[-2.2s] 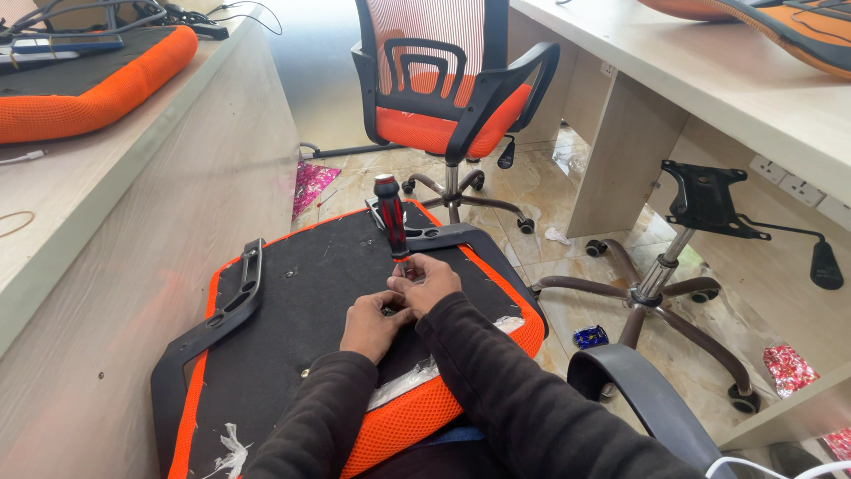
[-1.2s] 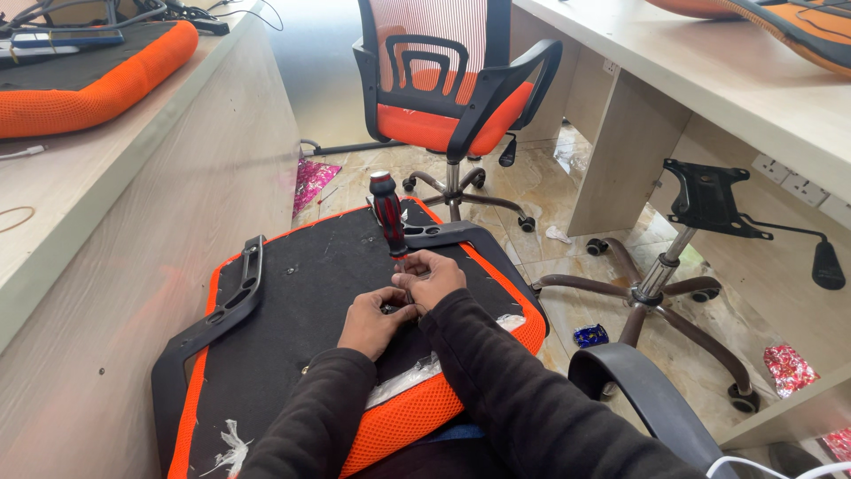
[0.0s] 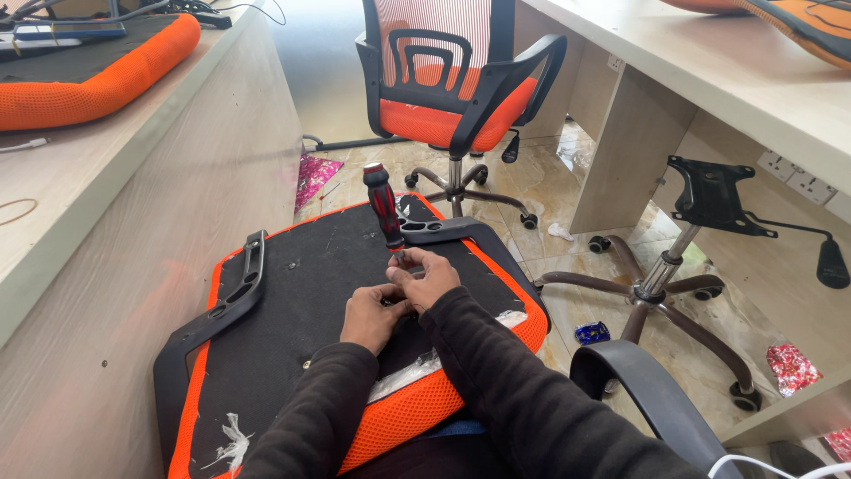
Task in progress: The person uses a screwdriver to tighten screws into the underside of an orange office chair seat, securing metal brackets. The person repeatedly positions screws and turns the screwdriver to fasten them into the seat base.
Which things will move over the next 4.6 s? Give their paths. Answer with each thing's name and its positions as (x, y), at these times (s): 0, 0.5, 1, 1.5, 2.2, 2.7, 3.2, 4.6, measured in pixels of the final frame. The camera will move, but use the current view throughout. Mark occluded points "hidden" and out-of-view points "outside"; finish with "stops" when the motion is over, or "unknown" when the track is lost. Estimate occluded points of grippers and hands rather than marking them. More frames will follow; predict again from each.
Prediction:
red and black screwdriver: (391, 228) (396, 225) (394, 225) (391, 225) (382, 229) (381, 231) (392, 225) (374, 235)

